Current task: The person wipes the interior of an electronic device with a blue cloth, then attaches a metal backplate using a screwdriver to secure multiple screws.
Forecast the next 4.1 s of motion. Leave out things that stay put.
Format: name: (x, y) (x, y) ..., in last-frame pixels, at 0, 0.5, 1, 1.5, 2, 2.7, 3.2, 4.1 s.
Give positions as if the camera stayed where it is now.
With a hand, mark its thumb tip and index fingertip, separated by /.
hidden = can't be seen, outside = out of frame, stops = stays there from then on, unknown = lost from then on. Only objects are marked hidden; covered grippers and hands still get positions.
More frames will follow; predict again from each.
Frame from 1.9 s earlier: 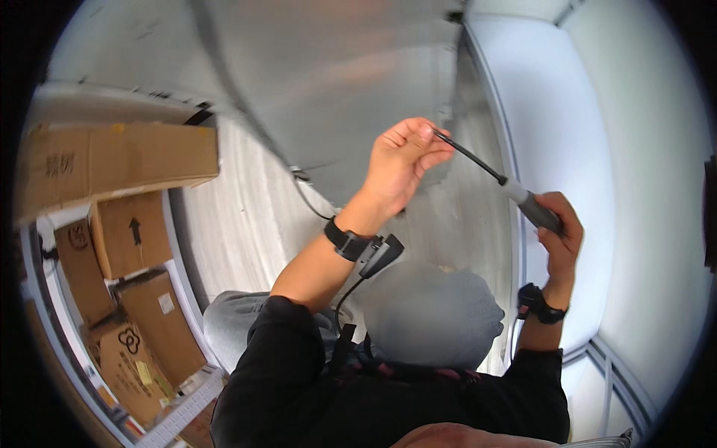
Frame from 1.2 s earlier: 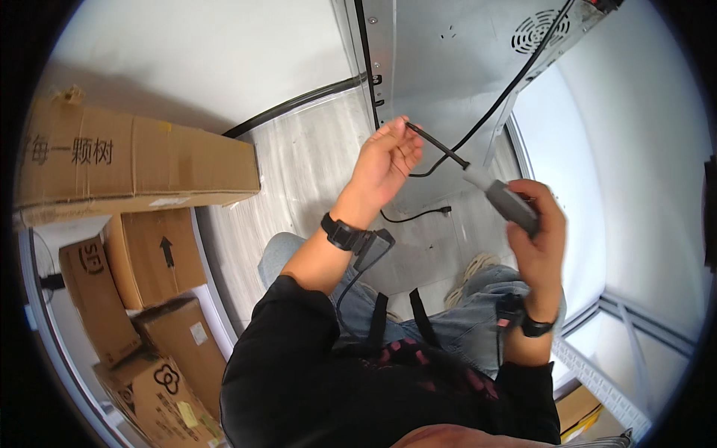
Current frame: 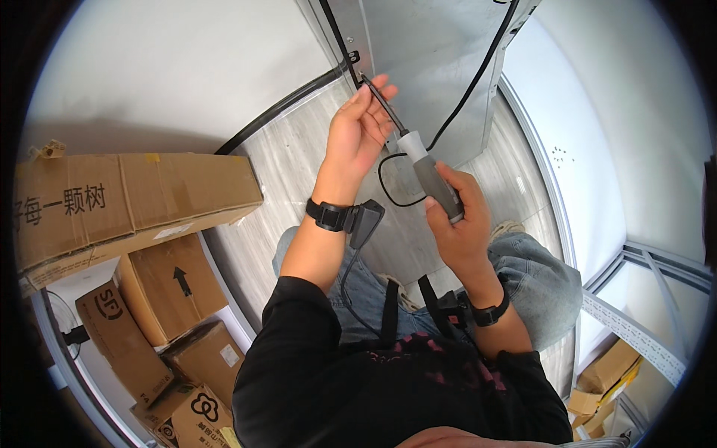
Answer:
gray-handled screwdriver: (411, 143) (411, 143) (411, 143) (413, 142) (409, 143) (459, 163) (600, 125) (576, 178)
left hand: (365, 86)/(378, 82) (368, 88)/(382, 87) (374, 87)/(388, 92) (376, 90)/(391, 98) (374, 95)/(391, 94) (417, 120)/(423, 119) (548, 124)/(547, 124) (543, 148)/(546, 147)
right hand: (431, 201)/(438, 168) (427, 202)/(451, 177) (425, 195)/(452, 172) (434, 190)/(452, 169) (424, 194)/(445, 164) (489, 202)/(493, 174) (622, 146)/(614, 138) (583, 193)/(580, 188)

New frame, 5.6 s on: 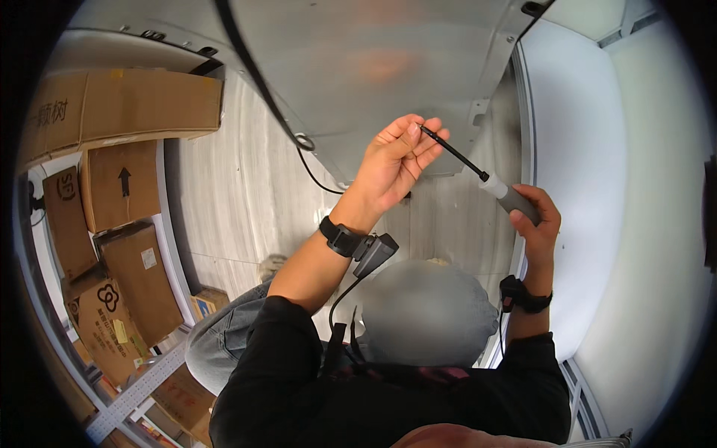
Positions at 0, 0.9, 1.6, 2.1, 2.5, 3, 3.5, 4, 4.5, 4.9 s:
gray-handled screwdriver: (494, 185) (239, 102) (295, 155) (291, 150) (289, 146) (287, 146) (283, 143) (282, 141) stops
small metal screw: (420, 127) (262, 16) (329, 50) (328, 43) (326, 43) (330, 44) (331, 43) (285, 54) stops
left hand: (412, 125)/(422, 120) (187, 55)/(189, 50) (280, 66)/(290, 62) (281, 60)/(293, 57) (280, 60)/(292, 58) (280, 61)/(292, 60) (281, 61)/(297, 59) (277, 60)/(292, 64) (275, 61)/(292, 65) (270, 60)/(290, 66)
right hand: (513, 212)/(518, 189) (277, 194)/(253, 130) (290, 211)/(301, 193) (282, 204)/(288, 188) (277, 202)/(289, 184) (275, 200)/(300, 182) (260, 205)/(284, 181) (263, 199)/(296, 174) (266, 199)/(295, 182) (261, 196)/(293, 177)

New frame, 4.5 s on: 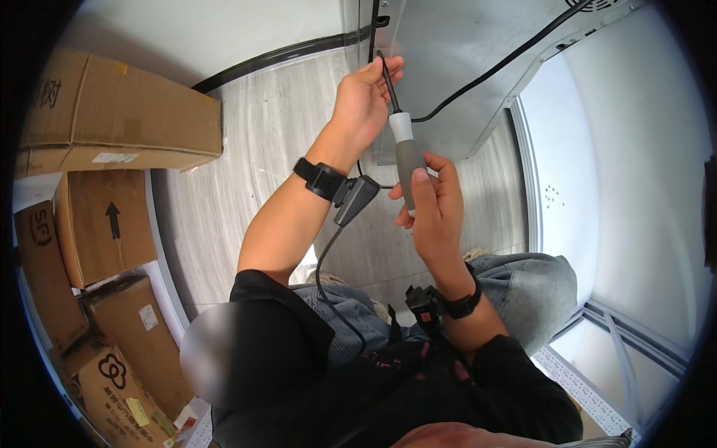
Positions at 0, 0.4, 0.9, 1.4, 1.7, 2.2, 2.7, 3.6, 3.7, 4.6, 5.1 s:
gray-handled screwdriver: (401, 127) (401, 125) (404, 126) (409, 123) (406, 119) (406, 119) (458, 112) (583, 220) (577, 228) (541, 214) (527, 187)
small metal screw: hidden hidden hidden hidden hidden hidden hidden hidden hidden (522, 161) (505, 143)
left hand: (377, 56)/(394, 62) (379, 53)/(399, 62) (379, 57)/(397, 61) (381, 54)/(394, 62) (375, 60)/(395, 55) (377, 64)/(396, 51) (386, 80)/(401, 68) (527, 190)/(530, 188) (532, 188)/(535, 183) (521, 159)/(524, 160) (496, 133)/(501, 134)
right hand: (406, 177)/(415, 165) (401, 175)/(418, 159) (405, 168)/(424, 153) (422, 161)/(433, 145) (439, 152)/(402, 159) (443, 157)/(398, 159) (489, 156)/(452, 158) (584, 239)/(579, 231) (576, 245)/(572, 238) (545, 233)/(545, 223) (529, 208)/(529, 199)

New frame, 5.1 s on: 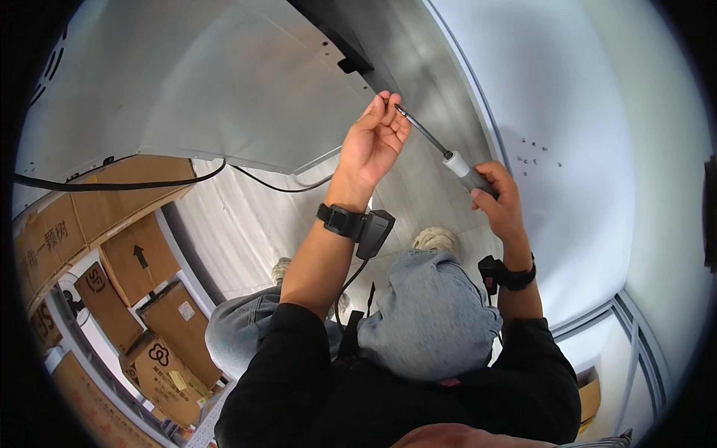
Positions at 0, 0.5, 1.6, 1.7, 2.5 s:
gray-handled screwdriver: (456, 164) (437, 146) (407, 103) (402, 108) (366, 109)
small metal screw: (395, 105) (361, 93) (343, 45) (342, 45) (334, 27)
left hand: (374, 98)/(382, 97) (351, 91)/(362, 89) (340, 47)/(352, 47) (339, 45)/(352, 45) (331, 33)/(349, 28)
right hand: (475, 191)/(474, 176) (461, 175)/(460, 157) (429, 159)/(439, 124) (423, 161)/(435, 128) (367, 153)/(385, 132)

